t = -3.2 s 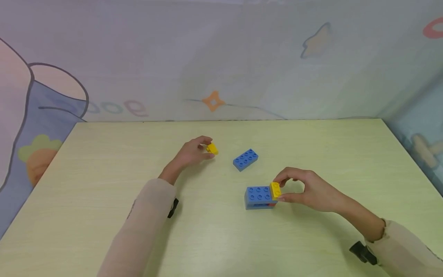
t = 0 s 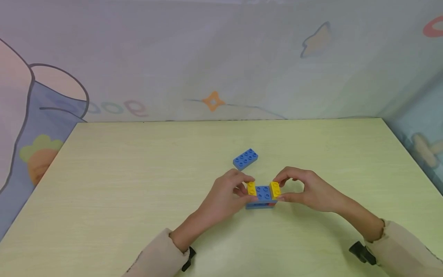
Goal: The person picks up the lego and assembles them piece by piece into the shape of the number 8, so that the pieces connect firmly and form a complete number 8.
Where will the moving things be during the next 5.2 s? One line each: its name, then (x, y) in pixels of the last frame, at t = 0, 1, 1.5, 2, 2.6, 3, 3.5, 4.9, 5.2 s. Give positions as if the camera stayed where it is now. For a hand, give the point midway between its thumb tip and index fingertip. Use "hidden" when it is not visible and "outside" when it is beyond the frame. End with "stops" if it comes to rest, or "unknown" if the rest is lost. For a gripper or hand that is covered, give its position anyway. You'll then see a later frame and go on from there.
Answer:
blue 2x4 lego brick: (245, 159) (245, 159) (245, 159) (245, 159) (245, 159) (245, 159) (245, 159) (267, 162) (270, 168)

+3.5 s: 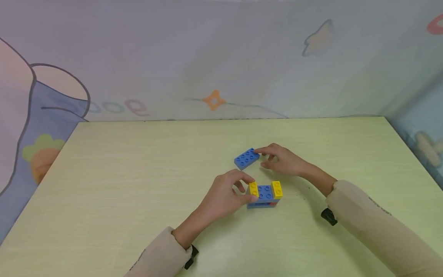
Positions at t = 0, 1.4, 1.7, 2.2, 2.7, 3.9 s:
blue 2x4 lego brick: (246, 158) (268, 162) (271, 167) (269, 183) (268, 185) hidden
right hand: (255, 157) (271, 163) (276, 168) (273, 182) (273, 184) unknown

